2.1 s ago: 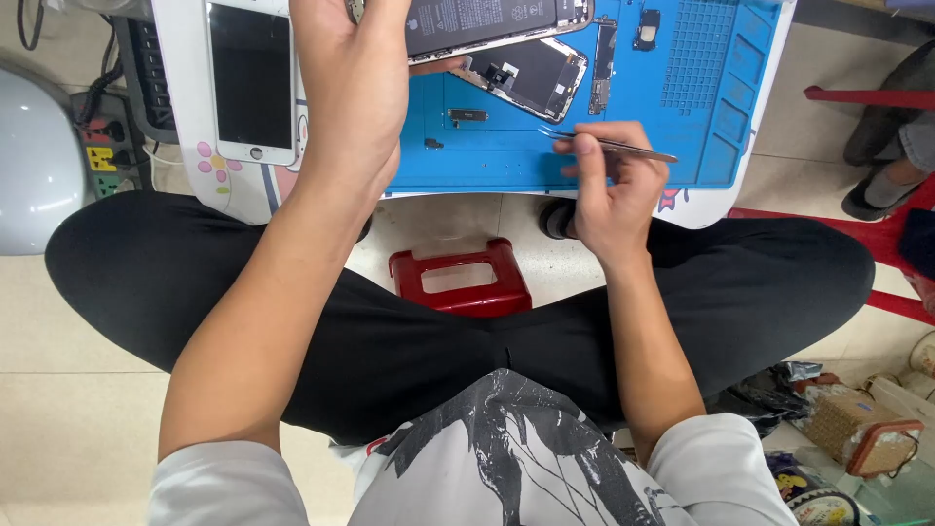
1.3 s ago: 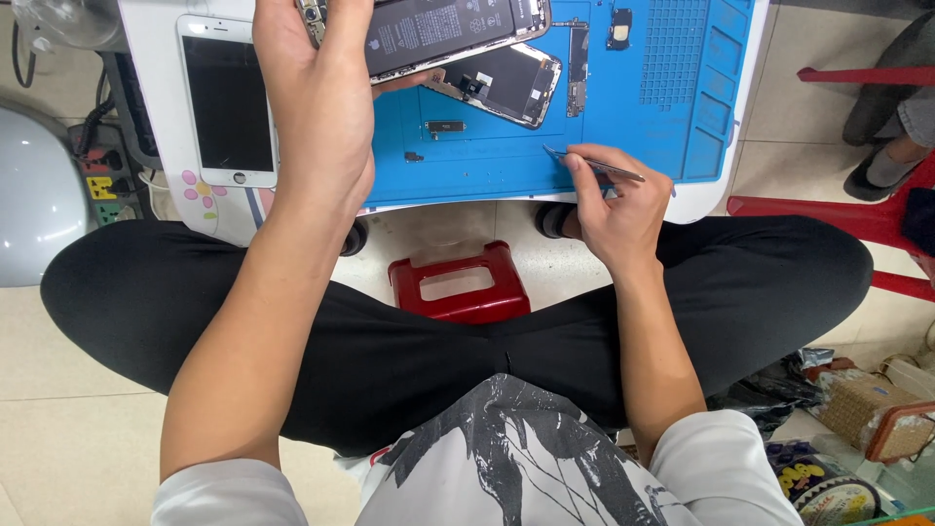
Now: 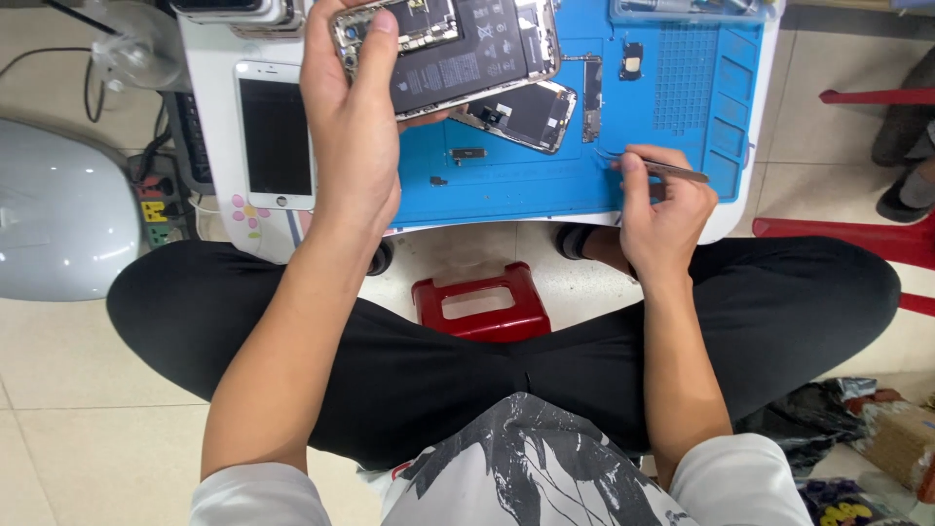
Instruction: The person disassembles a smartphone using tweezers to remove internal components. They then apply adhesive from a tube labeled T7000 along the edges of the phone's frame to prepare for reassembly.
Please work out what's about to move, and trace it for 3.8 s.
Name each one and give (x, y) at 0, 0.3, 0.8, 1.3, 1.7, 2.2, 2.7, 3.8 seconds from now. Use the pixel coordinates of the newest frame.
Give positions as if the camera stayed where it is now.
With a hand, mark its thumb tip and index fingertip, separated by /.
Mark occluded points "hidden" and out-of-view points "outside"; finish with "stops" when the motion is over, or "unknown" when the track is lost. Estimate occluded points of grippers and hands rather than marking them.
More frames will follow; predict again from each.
opened phone chassis with battery: (446, 53) (442, 69) (379, 126) (389, 140) (454, 158) (496, 173) (515, 194) (551, 263)
curved metal tweezers: (654, 165) (677, 162) (741, 139) (706, 136) (604, 162) (624, 182) (641, 210) (639, 203)
left hand: (382, 30)/(374, 9) (382, 43)/(378, 18) (341, 98)/(336, 73) (358, 112)/(346, 84) (431, 131)/(422, 100) (470, 161)/(460, 99) (487, 169)/(489, 123) (555, 180)/(585, 178)
right hand: (633, 155)/(620, 163) (660, 148)/(649, 137) (737, 122)/(720, 100) (704, 126)/(691, 87) (591, 155)/(573, 133) (584, 186)/(604, 173) (612, 220)/(623, 198) (593, 195)/(604, 177)

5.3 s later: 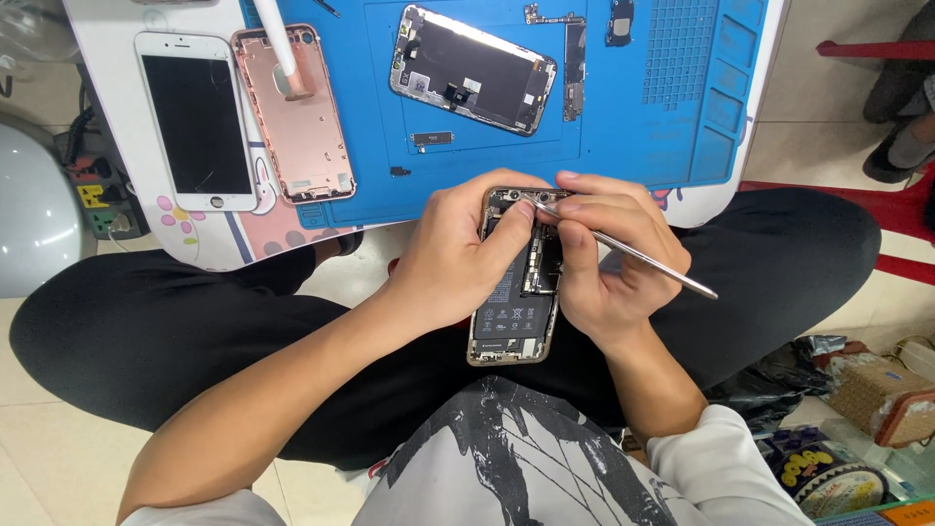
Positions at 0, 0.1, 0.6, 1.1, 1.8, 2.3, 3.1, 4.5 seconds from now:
opened phone chassis with battery: (517, 275) (516, 274) (514, 277) (512, 273) (480, 175) (490, 191) (481, 205) (481, 215)
curved metal tweezers: (622, 247) (620, 249) (607, 255) (604, 246) (565, 78) (598, 106) (606, 125) (579, 150)
left hand: (523, 200)/(558, 192) (522, 205)/(559, 197) (508, 219)/(546, 209) (510, 210)/(545, 203) (471, 73)/(502, 60) (490, 98)/(517, 78) (480, 119)/(510, 97) (477, 124)/(506, 102)
right hand: (561, 217)/(560, 210) (560, 215)/(560, 212) (546, 218)/(547, 220) (547, 214)/(544, 216) (497, 60)/(492, 71) (521, 85)/(511, 96) (526, 110)/(520, 107) (510, 129)/(509, 125)

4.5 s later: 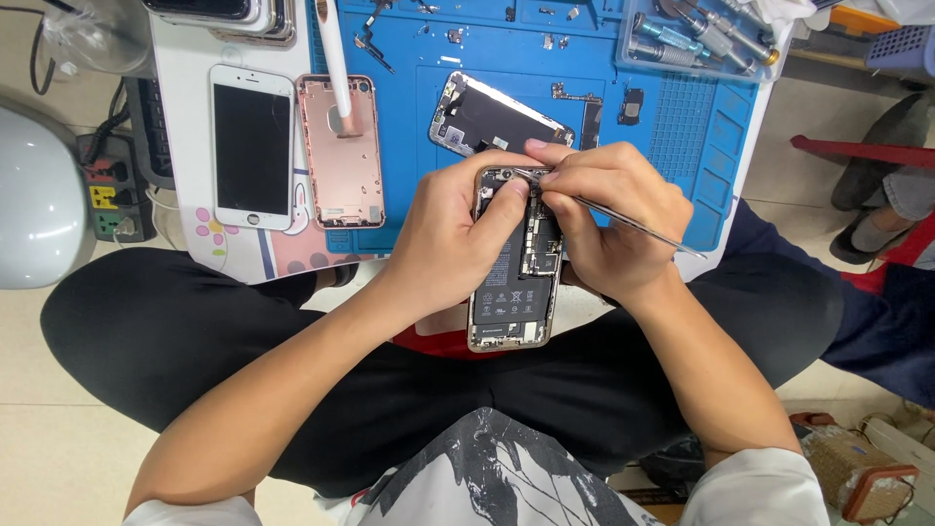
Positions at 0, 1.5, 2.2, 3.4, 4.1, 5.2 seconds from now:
opened phone chassis with battery: (516, 259) (516, 262) (536, 291) (531, 328) (540, 308) (489, 258)
curved metal tweezers: (611, 213) (623, 201) (671, 275) (698, 339) (772, 269) (651, 145)
left hand: (521, 180)/(544, 164) (522, 188)/(542, 172) (566, 226)/(575, 213) (566, 264)/(555, 273) (572, 230)/(571, 237) (494, 172)/(489, 200)
right hand: (553, 190)/(551, 186) (563, 185)/(555, 187) (613, 246)/(604, 245) (668, 312)/(668, 305) (707, 250)/(714, 221) (615, 142)/(602, 125)

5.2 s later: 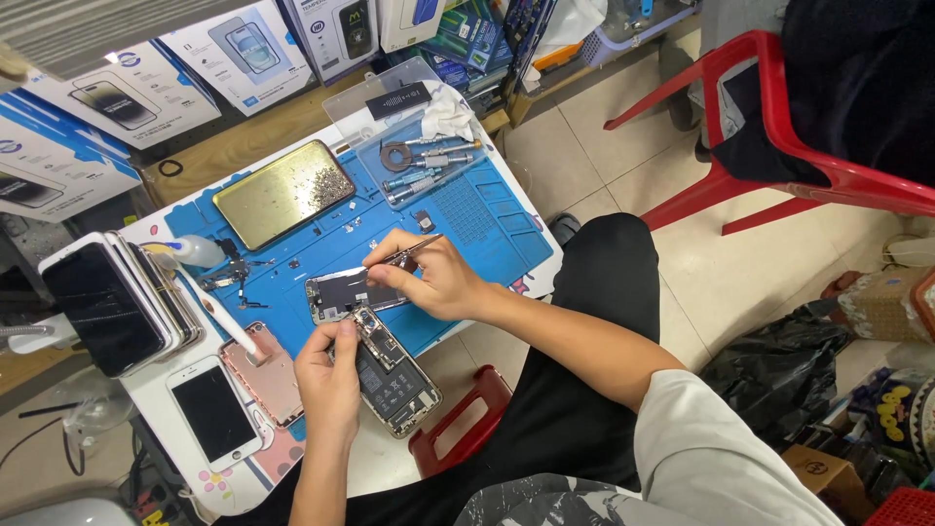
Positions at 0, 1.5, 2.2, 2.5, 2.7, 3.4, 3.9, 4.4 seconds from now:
opened phone chassis with battery: (384, 371) (416, 372) (425, 376) (414, 379) (408, 391) (395, 385) (389, 359) (438, 377)
curved metal tweezers: (399, 254) (633, 256) (600, 192) (611, 191) (642, 187) (685, 201) (427, 244) (458, 319)
left hand: (347, 322)/(360, 338) (384, 311)/(397, 315) (416, 326)/(413, 333) (398, 325)/(403, 322) (392, 331)/(394, 343) (378, 334)/(362, 305) (365, 315)/(363, 294) (424, 320)/(429, 310)
right hand: (374, 269)/(366, 264) (596, 256)/(628, 237) (571, 224)/(587, 201) (584, 190)/(608, 172) (618, 177)/(637, 168) (672, 168)/(650, 177) (411, 239)/(387, 235) (439, 341)/(427, 327)

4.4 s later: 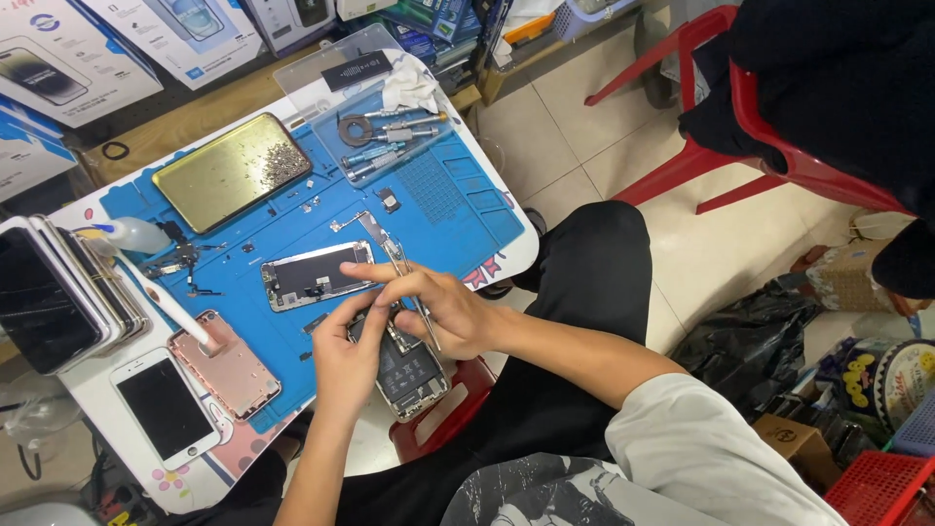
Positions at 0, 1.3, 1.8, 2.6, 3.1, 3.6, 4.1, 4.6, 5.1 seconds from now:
opened phone chassis with battery: (397, 359) (391, 350) (392, 348) (361, 336) (383, 338) (385, 351) (384, 351) (349, 342) (146, 432)
curved metal tweezers: (413, 297) (397, 321) (399, 321) (394, 217) (410, 255) (379, 292) (383, 294) (386, 262) (411, 252)
left hand: (384, 302)/(390, 292) (380, 301)/(386, 305) (382, 304)/(381, 307) (311, 290)/(338, 314) (353, 308)/(333, 265) (354, 325)/(342, 280) (357, 330)/(344, 286) (323, 321)/(293, 273) (112, 409)/(97, 395)
right hand: (393, 320)/(381, 307) (381, 352)/(366, 336) (380, 349)/(368, 329) (439, 198)/(376, 183) (383, 268)/(384, 259) (358, 301)/(358, 295) (362, 298)/(366, 293) (370, 273)/(364, 263) (396, 251)/(384, 243)

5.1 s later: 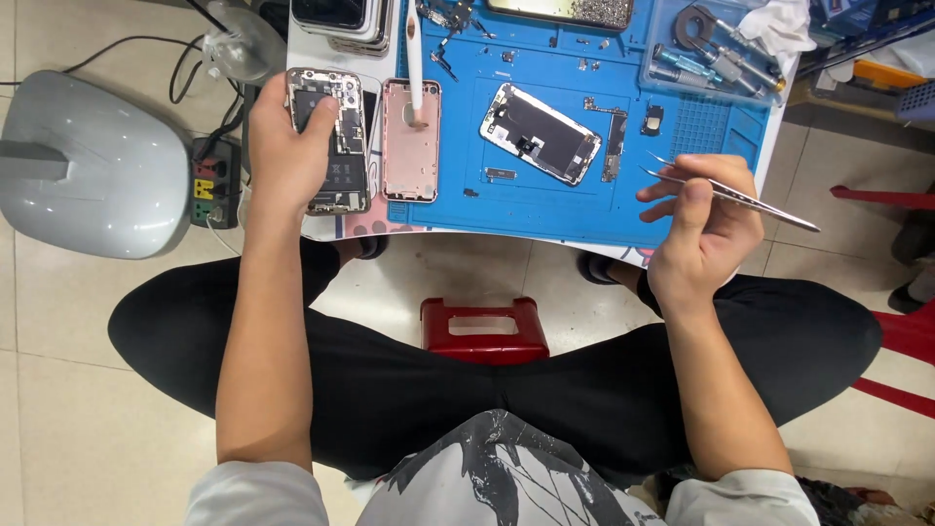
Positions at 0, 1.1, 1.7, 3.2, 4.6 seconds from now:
curved metal tweezers: (733, 194) (696, 219) (697, 192) stops
green T7000 adhesive tube: hidden hidden outside (653, 226) (643, 226)
left hand: (327, 99)/(322, 77) (421, 97)/(417, 113) (479, 96)/(465, 118) (586, 188)/(559, 220) (592, 209)/(577, 202)
right hand: (701, 179)/(679, 162) (704, 213)/(695, 189) outside (653, 197)/(654, 194) (646, 203)/(642, 192)

